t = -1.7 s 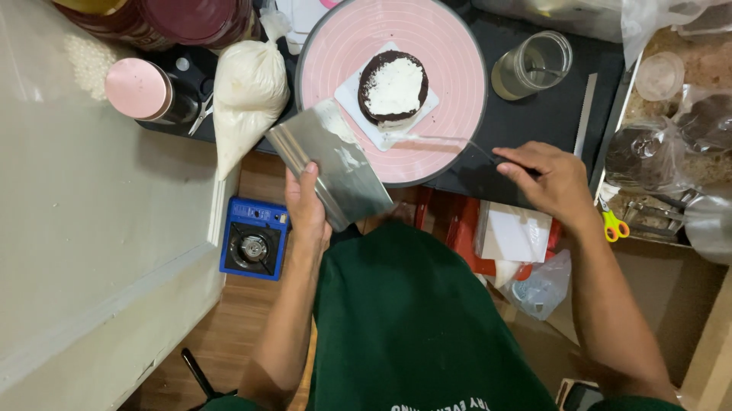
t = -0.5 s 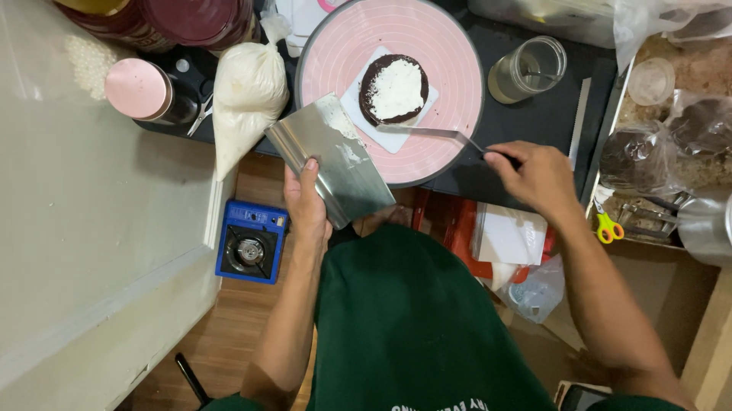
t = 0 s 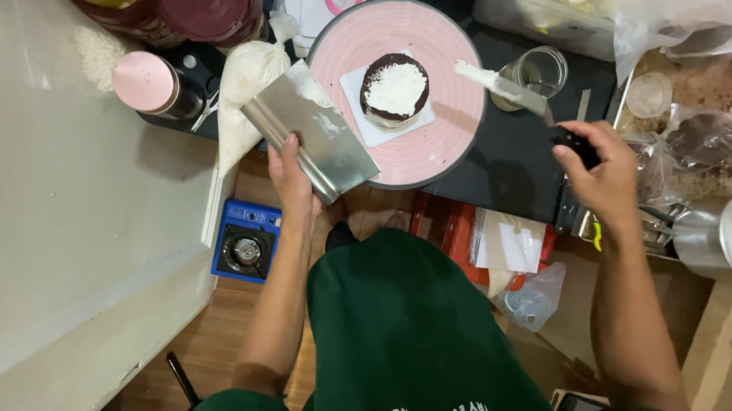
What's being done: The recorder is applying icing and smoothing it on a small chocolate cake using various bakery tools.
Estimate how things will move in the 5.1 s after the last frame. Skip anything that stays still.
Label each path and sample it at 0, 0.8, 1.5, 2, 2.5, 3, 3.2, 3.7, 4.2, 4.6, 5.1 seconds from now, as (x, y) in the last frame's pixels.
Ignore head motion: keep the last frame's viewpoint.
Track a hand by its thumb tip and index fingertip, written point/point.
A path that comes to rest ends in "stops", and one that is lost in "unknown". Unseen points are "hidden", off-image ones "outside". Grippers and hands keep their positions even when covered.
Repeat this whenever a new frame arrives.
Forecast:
metal bench scraper: (310, 131) (320, 155) (331, 163) (313, 151) (314, 150) (333, 167) (320, 156) (333, 161) (335, 164) (333, 161) (315, 150)
black-handled offset spatula: (533, 103) (465, 120) (485, 125) (458, 137) (455, 138) (438, 154) (436, 153) (444, 149) (454, 144) (475, 139) (518, 127)
left hand: (294, 139)/(289, 120) (302, 158)/(296, 138) (312, 163)/(308, 144) (294, 155)/(291, 137) (295, 153)/(293, 136) (312, 167)/(311, 150) (303, 159)/(303, 142) (314, 161)/(313, 143) (318, 163)/(315, 146) (313, 162)/(310, 143) (296, 154)/(290, 135)
right hand: (558, 151)/(565, 134) (501, 130)/(508, 121) (502, 169)/(513, 144) (475, 172)/(485, 148) (471, 171)/(478, 150) (454, 188)/(459, 168) (459, 188)/(461, 167) (466, 179)/(469, 165) (484, 172)/(486, 159) (506, 167)/(509, 155) (533, 158)/(531, 148)

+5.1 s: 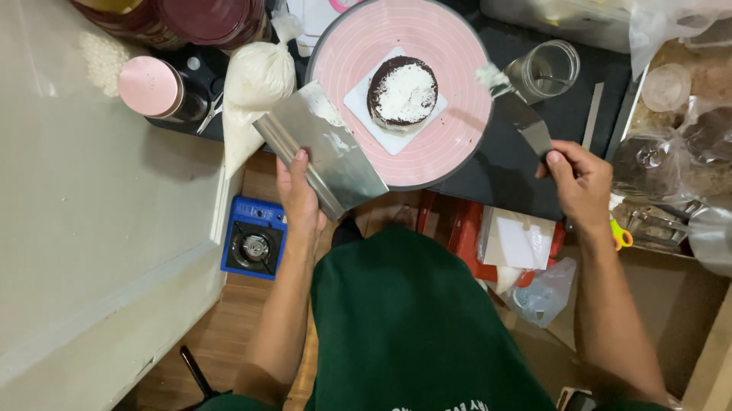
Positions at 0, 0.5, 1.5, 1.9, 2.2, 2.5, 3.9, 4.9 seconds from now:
metal bench scraper: (321, 150) (327, 155) (343, 163) (340, 159) (343, 163) (338, 161) (348, 167) (378, 185)
black-handled offset spatula: (530, 126) (473, 119) (453, 162) (476, 135) (462, 137) (448, 146) (434, 155) (445, 174)
left hand: (302, 153)/(296, 134) (309, 157)/(305, 138) (326, 160)/(325, 143) (324, 159)/(323, 143) (327, 160)/(326, 145) (321, 160)/(319, 144) (328, 163)/(329, 151) (353, 166)/(368, 164)
right hand: (545, 158)/(543, 146) (504, 135)/(501, 118) (482, 164)/(474, 154) (509, 159)/(499, 153) (489, 158)/(486, 145) (478, 160)/(474, 144) (467, 175)/(462, 158) (473, 196)/(458, 210)

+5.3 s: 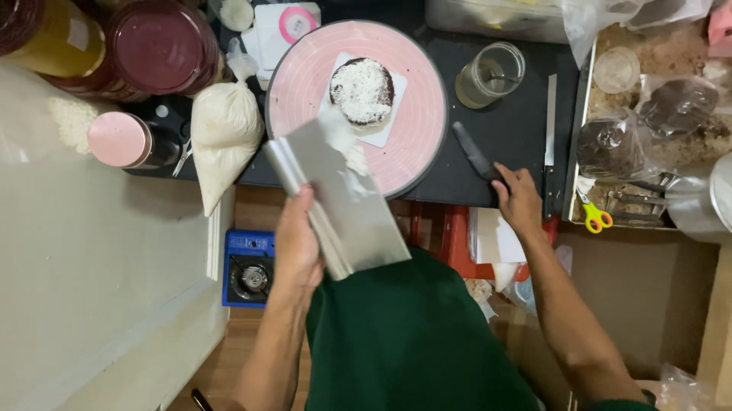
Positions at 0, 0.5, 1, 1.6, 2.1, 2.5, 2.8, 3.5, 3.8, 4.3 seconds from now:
metal bench scraper: (337, 196) (468, 179) (515, 116) (433, 117) (421, 120) (417, 125) (413, 130) (410, 139) (414, 135) (420, 122)
small iced chocolate cake on white board: (361, 94) (361, 94) (361, 94) (359, 102) (356, 98) (353, 100) (351, 105) (347, 117) (348, 115) (351, 110)
left hand: (306, 190)/(321, 188) (437, 192)/(446, 202) (330, 200)/(309, 195) (276, 164)/(262, 150) (285, 174)/(285, 176) (292, 185)/(301, 192) (300, 193)/(310, 202) (309, 201)/(323, 207) (309, 191)/(307, 201) (328, 147)/(303, 123)
right hand: (494, 182)/(499, 164) (440, 242)/(456, 198) (490, 155)/(503, 138) (432, 154)/(442, 127) (416, 159)/(428, 137) (409, 168)/(419, 149) (404, 172)/(414, 146) (401, 180)/(412, 154) (406, 175)/(415, 152) (419, 167)/(419, 162)

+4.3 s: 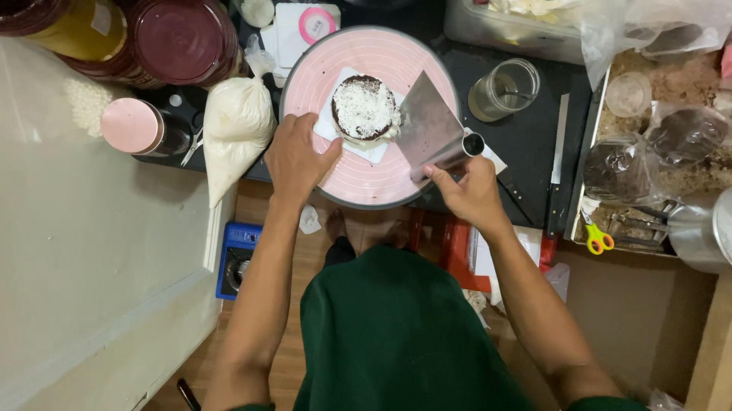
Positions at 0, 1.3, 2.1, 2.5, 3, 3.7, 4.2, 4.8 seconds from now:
metal bench scraper: (432, 126) (439, 119) (426, 139) (425, 145) (417, 157) (427, 161) (432, 154) (430, 162)
small iced chocolate cake on white board: (365, 108) (379, 95) (373, 108) (369, 110) (368, 114) (377, 124) (379, 125) (389, 128)
left hand: (337, 143)/(314, 117) (358, 143)/(331, 119) (343, 166)/(336, 151) (344, 155)/(313, 101) (350, 165)/(311, 127) (358, 180)/(350, 172) (367, 179)/(328, 132) (363, 175)/(344, 162)
right hand: (428, 171)/(428, 166) (433, 163)/(433, 158) (416, 179)/(421, 168) (416, 181)/(420, 169) (406, 193)/(419, 185) (416, 197)/(427, 186) (417, 191)/(429, 181) (405, 195)/(423, 191)

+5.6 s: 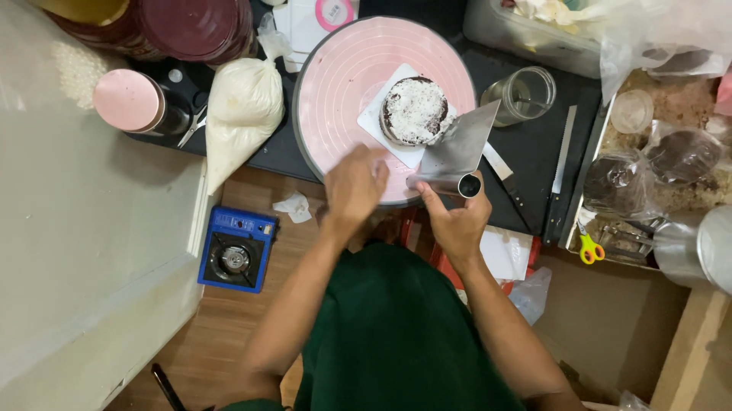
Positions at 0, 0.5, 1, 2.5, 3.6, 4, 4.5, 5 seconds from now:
metal bench scraper: (455, 152) (454, 154) (445, 157) (432, 145) (429, 147) (432, 151) (429, 155) (426, 160)
small iced chocolate cake on white board: (414, 112) (414, 110) (411, 106) (397, 93) (389, 94) (394, 98) stops
left hand: (384, 165)/(386, 154) (374, 146)/(358, 116) (375, 149)/(359, 119) (370, 157)/(333, 112) (344, 120)/(332, 68) (350, 122)/(345, 78) (356, 140)/(342, 108) (365, 169)/(355, 145)
right hand: (422, 183)/(437, 175) (423, 185)/(438, 169) (417, 190)/(432, 176) (408, 183)/(418, 168) (412, 187)/(421, 170) (414, 188)/(424, 177) (410, 195)/(422, 184) (408, 199)/(420, 184)

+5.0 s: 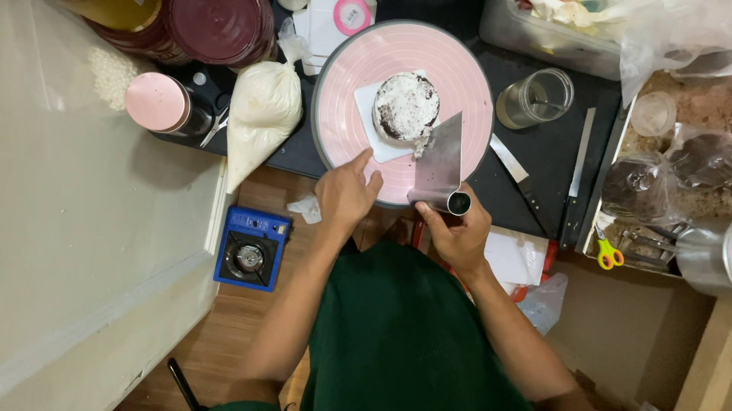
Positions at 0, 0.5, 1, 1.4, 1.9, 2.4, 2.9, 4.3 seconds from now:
metal bench scraper: (438, 166) (445, 158) (442, 165) (447, 163) (449, 159) (451, 159) (450, 153) (442, 158)
left hand: (377, 174)/(367, 150) (364, 148)/(350, 103) (375, 158)/(352, 126) (381, 170)/(372, 155) (373, 151)/(353, 114) (384, 157)/(363, 139) (370, 135)/(353, 94) (367, 138)/(359, 89)
right hand: (420, 204)/(432, 189) (432, 197)/(443, 188) (426, 205)/(437, 193) (429, 204)/(444, 193) (433, 197)/(444, 186) (433, 197)/(445, 177) (433, 192)/(445, 178) (425, 196)/(433, 182)

